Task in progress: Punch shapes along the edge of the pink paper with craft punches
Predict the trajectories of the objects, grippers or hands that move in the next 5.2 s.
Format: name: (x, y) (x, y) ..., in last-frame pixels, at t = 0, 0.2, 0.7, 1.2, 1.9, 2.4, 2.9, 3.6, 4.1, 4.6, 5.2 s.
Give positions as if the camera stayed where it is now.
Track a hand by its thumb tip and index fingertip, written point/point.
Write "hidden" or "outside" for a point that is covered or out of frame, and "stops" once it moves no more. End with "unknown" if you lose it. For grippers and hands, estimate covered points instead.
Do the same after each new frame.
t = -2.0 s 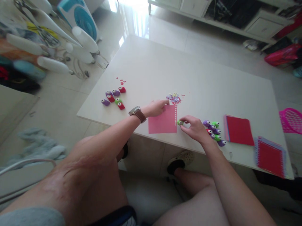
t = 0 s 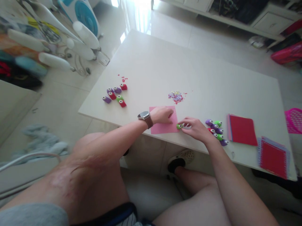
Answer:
green craft punch: (180, 126) (179, 126) (178, 126) (179, 127) (178, 127) (183, 122) (193, 125) (195, 125) (196, 125) (204, 124) hidden
red craft punch: (124, 87) (124, 87) (124, 87) (124, 87) (124, 87) (124, 87) (124, 87) (124, 87) (124, 87) (124, 87) (139, 92)
left hand: (171, 121)/(169, 118) (171, 124)/(169, 120) (172, 124)/(169, 120) (181, 125)/(170, 121) (181, 124)/(170, 120) (176, 119)/(169, 120) (166, 123)/(166, 115) (163, 122)/(163, 114) (164, 123)/(163, 115) (169, 119)/(168, 116) (145, 94)/(138, 87)
right hand: (182, 128)/(177, 127) (180, 128)/(177, 126) (179, 126)/(177, 126) (177, 126)/(179, 124) (177, 126)/(179, 125) (184, 125)/(179, 122) (193, 126)/(189, 123) (187, 119)/(183, 113) (199, 127)/(191, 125) (206, 127)/(198, 124) (192, 123)/(189, 121)

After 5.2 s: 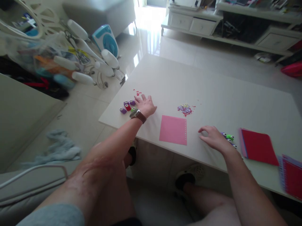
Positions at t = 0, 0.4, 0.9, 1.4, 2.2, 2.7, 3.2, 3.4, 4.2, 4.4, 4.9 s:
red craft punch: (152, 105) (162, 109) (177, 114) (196, 126) (195, 132) (193, 133) (192, 134) (192, 134) (192, 134) (191, 135) (189, 138)
left hand: (156, 106)/(150, 100) (152, 108)/(152, 104) (176, 117)/(178, 111) (189, 126)/(187, 118) (170, 122)/(172, 120) (171, 121)/(174, 117) (171, 121)/(174, 117) (171, 121)/(174, 116) (170, 121)/(174, 116) (170, 121)/(174, 116) (176, 126)/(177, 121)
right hand: (201, 135)/(198, 134) (200, 135)/(198, 134) (195, 132)/(193, 127) (189, 128)/(189, 125) (193, 135)/(191, 133) (190, 136)/(190, 134) (190, 136)/(190, 134) (190, 136)/(190, 135) (190, 136)/(190, 135) (190, 137)/(190, 135) (191, 140)/(188, 139)

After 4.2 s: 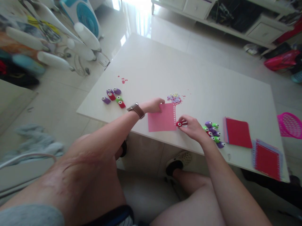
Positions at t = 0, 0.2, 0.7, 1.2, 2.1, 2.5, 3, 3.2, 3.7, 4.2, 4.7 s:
red craft punch: (180, 124) (179, 124) (178, 128) (176, 128) (176, 128) (177, 129) (177, 129) (181, 127) (186, 123) hidden hidden
left hand: (160, 111)/(164, 106) (159, 112)/(164, 106) (165, 116)/(167, 111) (169, 125)/(167, 121) (179, 129)/(168, 122) (178, 128)/(168, 121) (176, 129)/(168, 119) (172, 129)/(168, 118) (168, 129)/(168, 120) stops
right hand: (179, 126)/(179, 125) (179, 126)/(178, 125) (179, 130)/(177, 129) (176, 128)/(178, 126) (174, 128)/(178, 126) (173, 128)/(177, 126) (172, 128)/(175, 125) (177, 126)/(180, 124) (184, 125)/(183, 124) (188, 128)/(184, 124) (182, 124)/(179, 113)

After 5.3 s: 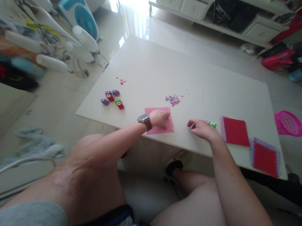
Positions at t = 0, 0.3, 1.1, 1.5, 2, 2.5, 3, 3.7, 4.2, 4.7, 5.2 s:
green craft punch: (118, 100) (118, 100) hidden hidden (176, 118) (179, 122) (176, 124) (176, 125) (174, 125) (174, 128) (173, 129)
left hand: (167, 129)/(166, 120) (166, 120)/(166, 118) (138, 105)/(136, 99) (143, 105)/(146, 99) (179, 118)/(178, 111) (157, 117)/(159, 107) (156, 111)/(159, 110) (158, 110)/(161, 108) (158, 110)/(162, 107) (161, 113)/(164, 106) (165, 124)/(164, 120)
right hand: (194, 130)/(188, 128) (198, 130)/(193, 128) (188, 127)/(187, 127) (186, 125)/(186, 126) (173, 120)/(171, 118) (175, 126)/(178, 123) (178, 126)/(176, 124) (177, 126)/(175, 125) (176, 127)/(174, 126) (176, 130)/(173, 128) (176, 131)/(171, 130)

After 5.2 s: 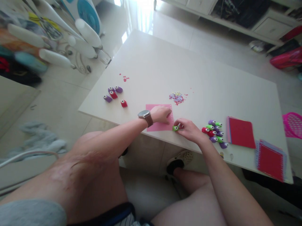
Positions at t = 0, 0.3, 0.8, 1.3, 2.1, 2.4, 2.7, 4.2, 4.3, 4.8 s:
green craft punch: (176, 128) (175, 128) (174, 128) (174, 128) (178, 126) (195, 126) hidden hidden hidden hidden
left hand: (168, 123)/(167, 118) (168, 122)/(167, 118) (175, 125)/(167, 120) (179, 128)/(167, 120) (176, 116)/(168, 117) (173, 117)/(167, 117) (171, 116)/(166, 118) (167, 114)/(164, 116) stops
right hand: (179, 130)/(175, 128) (177, 130)/(173, 128) (174, 128)/(176, 127) (174, 128)/(179, 128) (179, 128)/(175, 127) (199, 128)/(193, 126) (189, 129)/(183, 127) (184, 123)/(181, 123) (186, 125)/(185, 126) (192, 126)/(191, 127)

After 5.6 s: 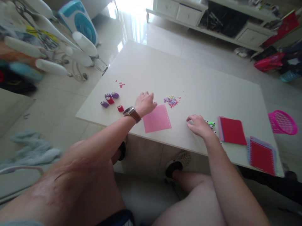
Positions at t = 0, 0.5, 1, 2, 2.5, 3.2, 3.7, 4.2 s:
pink paper sheet: (156, 119) (156, 119) (156, 119) (156, 120) (151, 125) (152, 128) (155, 128) (156, 128)
purple craft punch: (115, 95) hidden hidden (183, 117) (180, 118) (176, 120) stops
left hand: (154, 102)/(153, 100) (136, 101)/(129, 95) (139, 106)/(143, 102) (165, 124)/(168, 120) (160, 121)/(161, 117) (161, 118)/(163, 119) (164, 116)/(166, 118) (164, 115)/(166, 117)
right hand: (189, 124)/(186, 122) (186, 123)/(184, 123) (181, 120)/(180, 120) (180, 119)/(177, 116) (179, 121)/(175, 118) (175, 122)/(174, 121) stops

